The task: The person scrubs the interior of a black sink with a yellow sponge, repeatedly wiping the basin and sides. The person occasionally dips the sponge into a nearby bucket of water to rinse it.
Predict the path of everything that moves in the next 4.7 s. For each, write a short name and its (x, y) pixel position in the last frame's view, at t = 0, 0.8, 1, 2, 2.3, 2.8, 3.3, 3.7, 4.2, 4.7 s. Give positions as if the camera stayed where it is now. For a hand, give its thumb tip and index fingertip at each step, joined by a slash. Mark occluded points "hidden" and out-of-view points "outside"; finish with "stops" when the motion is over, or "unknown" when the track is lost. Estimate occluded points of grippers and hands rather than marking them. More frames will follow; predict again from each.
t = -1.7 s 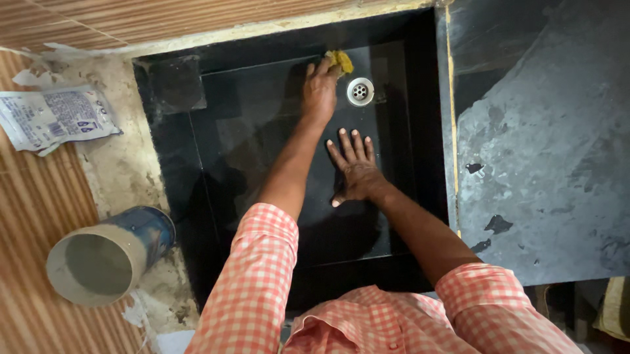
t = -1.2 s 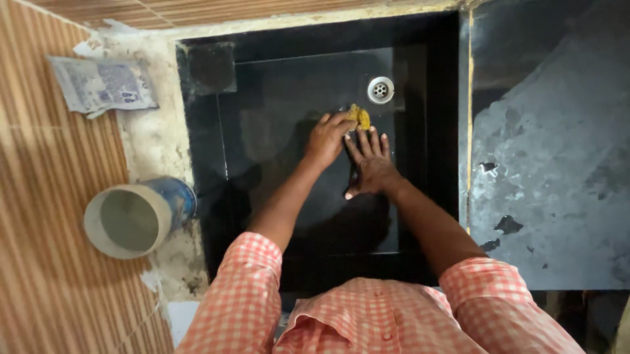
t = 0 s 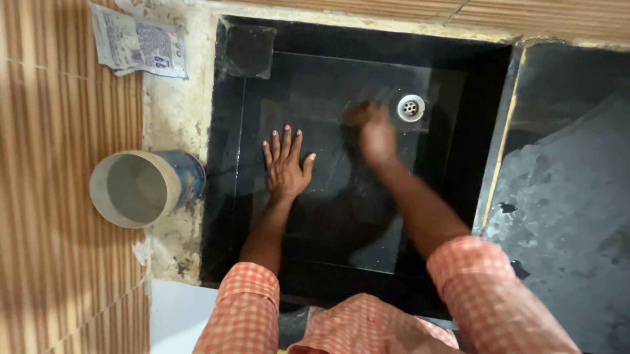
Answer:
yellow sponge: (358, 117) (322, 163) (310, 223) (361, 117) (358, 139) (362, 161) (355, 183) (373, 138) (344, 194) (344, 152)
left hand: (313, 154)/(298, 130) (304, 154)/(296, 132) (300, 153)/(294, 133) (315, 168)/(298, 134) (315, 186)/(301, 138) (315, 190)/(305, 136) (315, 191)/(306, 136) (317, 191)/(309, 140) (313, 192)/(312, 143) (311, 191)/(314, 144)
right hand: (362, 131)/(357, 117) (327, 179)/(315, 162) (314, 236)/(301, 224) (376, 138)/(374, 131) (363, 149)/(361, 145) (376, 174)/(369, 164) (372, 205)/(359, 187) (386, 155)/(370, 134) (356, 211)/(347, 194) (357, 171)/(350, 155)

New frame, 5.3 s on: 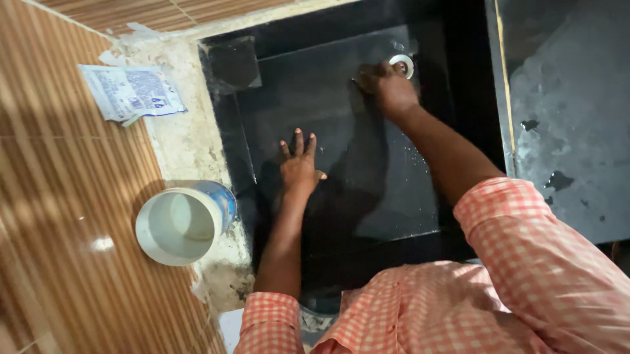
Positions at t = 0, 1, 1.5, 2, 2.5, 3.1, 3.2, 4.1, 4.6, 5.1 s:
yellow sponge: (369, 78) (330, 127) (376, 71) (348, 65) (313, 89) (318, 77) (324, 78) (343, 99) (316, 84) (349, 143)
left hand: (324, 178)/(313, 134) (323, 176)/(307, 131) (314, 172)/(308, 133) (314, 170)/(302, 134) (303, 152)/(296, 126) (300, 84)/(307, 68) (308, 84)/(315, 73) (324, 103)/(329, 91) (303, 100)/(306, 84) (332, 157)/(338, 143)
right hand: (381, 98)/(366, 83) (346, 144)/(327, 132) (387, 96)/(381, 82) (359, 79)/(356, 68) (330, 100)/(318, 85) (364, 154)/(354, 108) (365, 154)/(355, 108) (381, 154)/(356, 114) (380, 152)/(354, 112) (375, 149)/(353, 114)

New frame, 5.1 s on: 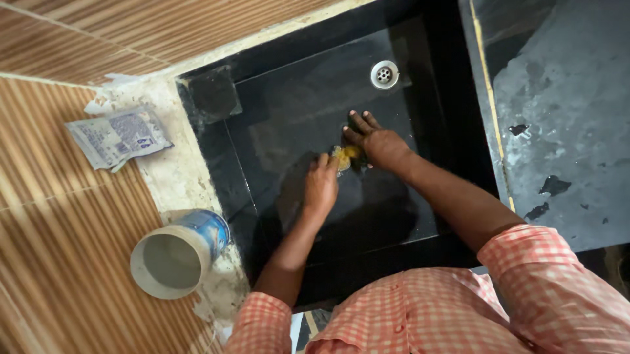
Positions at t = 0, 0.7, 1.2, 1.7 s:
yellow sponge: (344, 156) (305, 103) (355, 110) (323, 94)
left hand: (327, 171)/(333, 157) (286, 121)/(291, 106) (329, 121)/(335, 111) (313, 115)/(316, 107)
right hand: (369, 160)/(345, 128) (346, 197)/(321, 169) (354, 200)/(328, 172) (354, 200)/(327, 172)

